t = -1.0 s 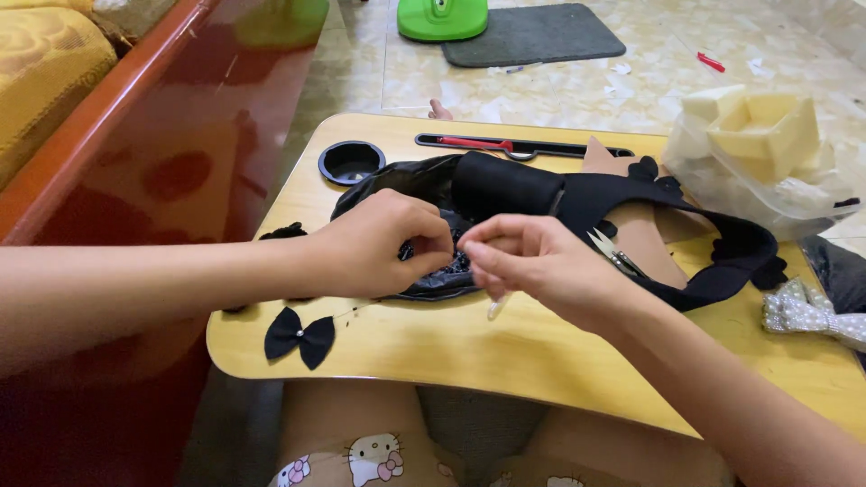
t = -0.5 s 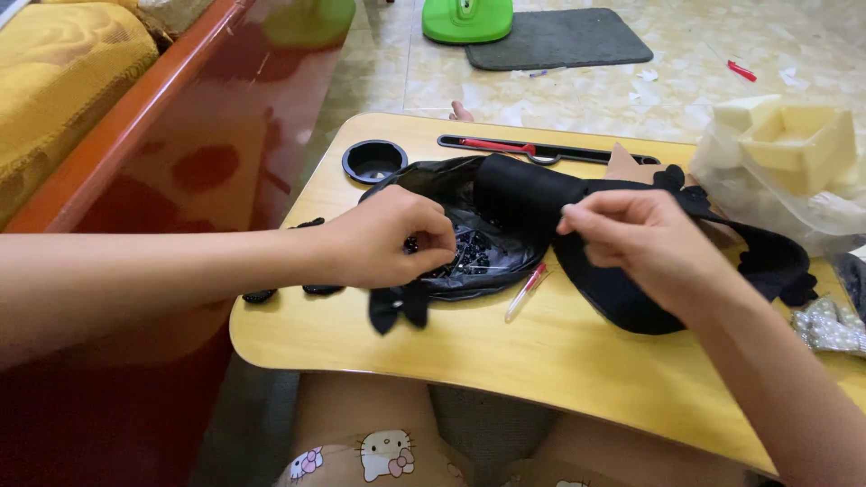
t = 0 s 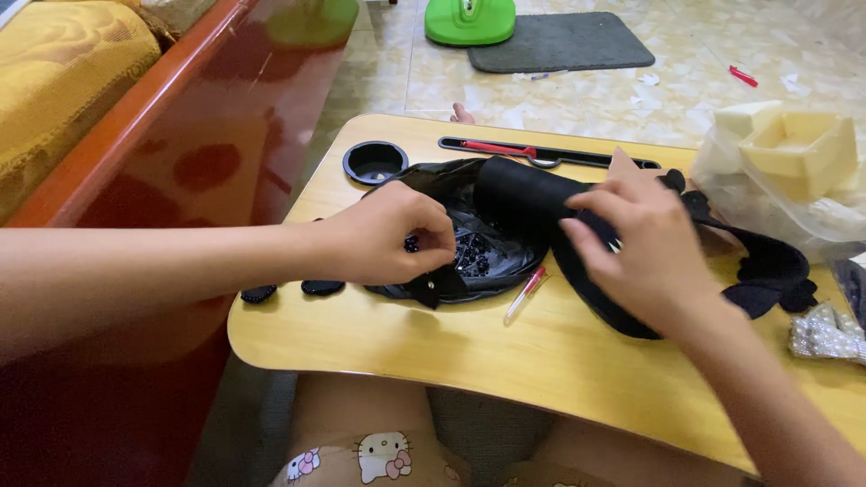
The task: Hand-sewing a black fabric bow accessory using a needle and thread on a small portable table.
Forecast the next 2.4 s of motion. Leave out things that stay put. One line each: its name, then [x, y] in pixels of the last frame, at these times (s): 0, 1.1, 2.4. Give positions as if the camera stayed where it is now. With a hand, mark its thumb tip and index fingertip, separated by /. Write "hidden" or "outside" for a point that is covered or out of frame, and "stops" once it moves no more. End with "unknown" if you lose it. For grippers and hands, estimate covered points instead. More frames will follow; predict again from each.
black fabric bow: [432, 287] [448, 301] [418, 308]
needle and thread: [456, 253] [478, 273] [491, 277]
left hand: [439, 259]/[437, 262] [466, 274]/[455, 278] [439, 269]/[433, 275]
right hand: [574, 224]/[576, 211] [486, 279]/[479, 280] [502, 278]/[500, 279]

